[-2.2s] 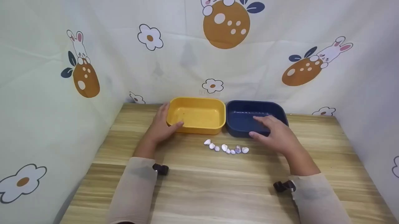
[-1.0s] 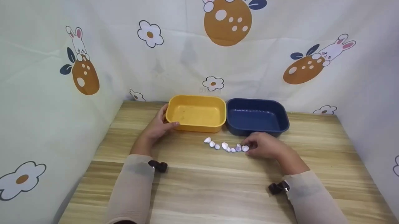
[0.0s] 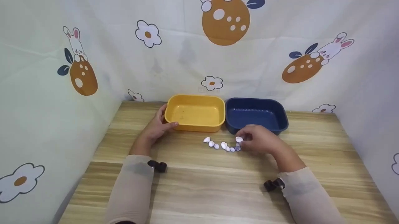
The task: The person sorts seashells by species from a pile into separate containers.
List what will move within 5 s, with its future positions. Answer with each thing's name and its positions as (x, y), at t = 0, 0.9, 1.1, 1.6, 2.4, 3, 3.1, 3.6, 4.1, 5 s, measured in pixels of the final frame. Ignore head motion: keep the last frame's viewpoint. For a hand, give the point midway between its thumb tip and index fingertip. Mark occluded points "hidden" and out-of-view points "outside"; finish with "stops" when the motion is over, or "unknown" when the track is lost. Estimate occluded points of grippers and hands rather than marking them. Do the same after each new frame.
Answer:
white seashell: (239, 139) (213, 115) (208, 112) hidden hidden hidden hidden (200, 125) stops
right hand: (236, 144) (210, 119) (205, 116) (203, 113) (211, 126) (228, 132) (230, 134) (235, 142) (236, 147) (240, 151)

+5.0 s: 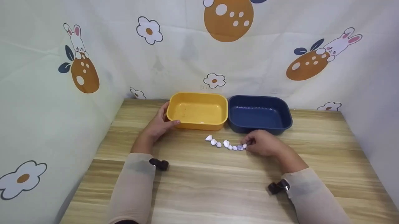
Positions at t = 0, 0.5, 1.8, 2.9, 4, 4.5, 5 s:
purple seashell: (240, 147) (240, 147) (240, 147) (240, 147) (240, 147) (241, 145) (242, 140)
right hand: (243, 149) (245, 144) (263, 119) (241, 135) (237, 151) (237, 149) (239, 144)

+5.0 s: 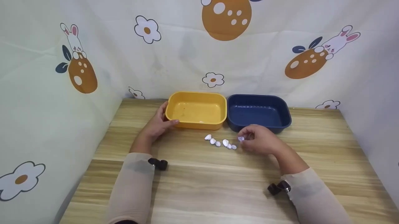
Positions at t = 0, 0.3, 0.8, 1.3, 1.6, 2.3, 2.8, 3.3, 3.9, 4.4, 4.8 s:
purple seashell: (241, 139) (242, 134) (254, 122) (263, 116) (259, 120) hidden hidden hidden hidden hidden hidden
right hand: (238, 143) (239, 137) (250, 126) (260, 119) (259, 119) (235, 123) (229, 127) (228, 143) (230, 151) stops

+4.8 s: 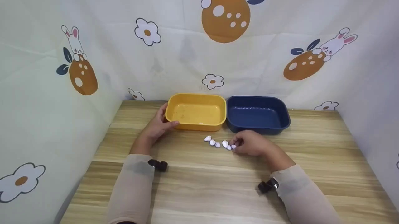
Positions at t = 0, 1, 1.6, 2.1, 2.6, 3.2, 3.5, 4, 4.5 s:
small pale seashell: (234, 146) (246, 124) (254, 119) hidden hidden hidden hidden hidden hidden
right hand: (230, 151) (242, 127) (251, 120) (247, 122) (234, 131) (228, 144) (227, 149) stops

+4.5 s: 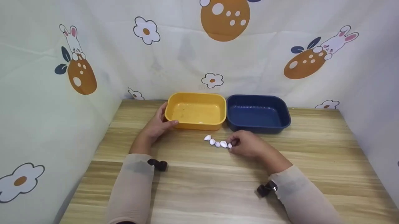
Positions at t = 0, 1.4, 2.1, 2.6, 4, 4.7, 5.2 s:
small white seashell: (229, 146) (250, 120) (259, 113) hidden (255, 125) stops
right hand: (227, 150) (247, 124) (257, 116) (249, 120) (220, 147) stops

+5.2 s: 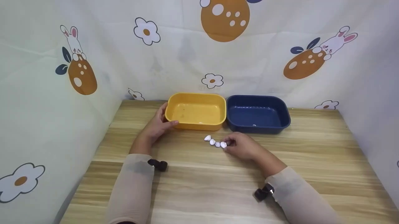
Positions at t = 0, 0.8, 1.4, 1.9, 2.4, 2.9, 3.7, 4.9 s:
large white seashell: (223, 144) (217, 127) (208, 109) (216, 120) stops
right hand: (221, 149) (214, 130) (206, 112) (204, 109) (211, 122) (222, 131) (215, 143) (216, 147)

